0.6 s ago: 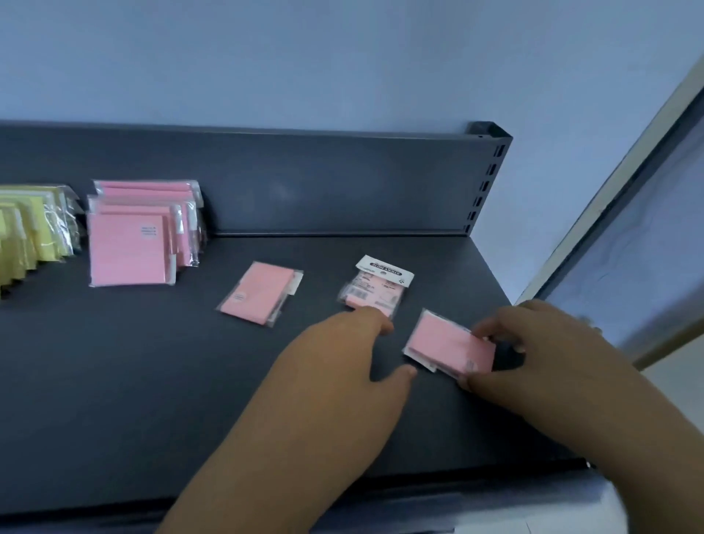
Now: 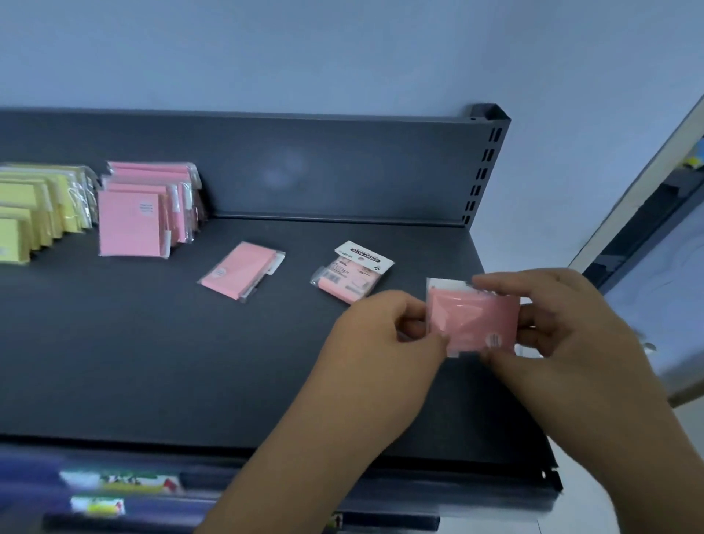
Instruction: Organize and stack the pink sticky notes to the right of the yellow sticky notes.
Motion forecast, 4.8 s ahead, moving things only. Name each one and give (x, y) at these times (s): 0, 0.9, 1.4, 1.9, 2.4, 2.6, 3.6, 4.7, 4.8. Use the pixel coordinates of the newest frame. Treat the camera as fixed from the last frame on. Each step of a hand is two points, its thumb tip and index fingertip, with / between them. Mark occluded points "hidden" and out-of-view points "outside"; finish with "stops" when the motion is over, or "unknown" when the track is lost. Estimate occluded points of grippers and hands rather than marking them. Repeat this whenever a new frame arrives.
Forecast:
pink sticky note pack: (473, 319) (373, 298) (153, 289) (117, 241) (119, 234) stops
pink sticky note pack: (240, 271) (240, 271) (240, 271) (240, 271) (240, 271) (240, 271) (240, 271) (321, 277) (307, 255)
left hand: (444, 332)/(446, 325) (322, 297)/(321, 318) (74, 278)/(73, 289) (33, 241)/(44, 245) (54, 229)/(73, 214) (61, 235)/(67, 222) (101, 266)/(121, 247) (290, 266)/(294, 268) (261, 262)/(265, 279)
right hand: (483, 353)/(473, 284) (386, 303)/(383, 264) (134, 297)/(101, 276) (107, 238)/(98, 233) (86, 221)/(92, 215) (102, 225)/(97, 216) (236, 256)/(244, 242) (322, 258)/(306, 246) (309, 248)/(292, 228)

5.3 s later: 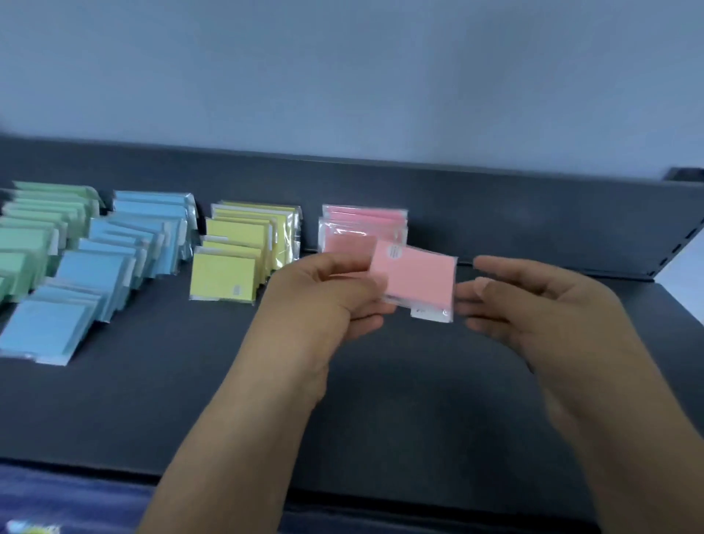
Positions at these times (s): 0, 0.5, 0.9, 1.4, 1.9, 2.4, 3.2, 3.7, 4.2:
pink sticky note pack: (414, 279) (295, 270) (318, 285) (334, 280) (346, 286) (356, 291) stops
pink sticky note pack: (585, 327) (585, 327) (585, 327) (585, 327) (585, 327) (585, 327) (569, 291) (409, 279) (343, 308)
left hand: (386, 283)/(379, 264) (284, 266)/(267, 295) (336, 285)/(328, 294) (335, 285)/(327, 290) (396, 259)/(355, 228) (608, 310)/(552, 277) (576, 280)/(574, 297) (394, 263)/(410, 257) (322, 279)/(320, 287)
right hand: (475, 289)/(472, 265) (357, 280)/(343, 262) (359, 294)/(349, 281) (352, 291)/(367, 276) (424, 276)/(472, 242) (641, 322)/(674, 315) (656, 298)/(632, 291) (444, 284)/(439, 274) (375, 304)/(367, 288)

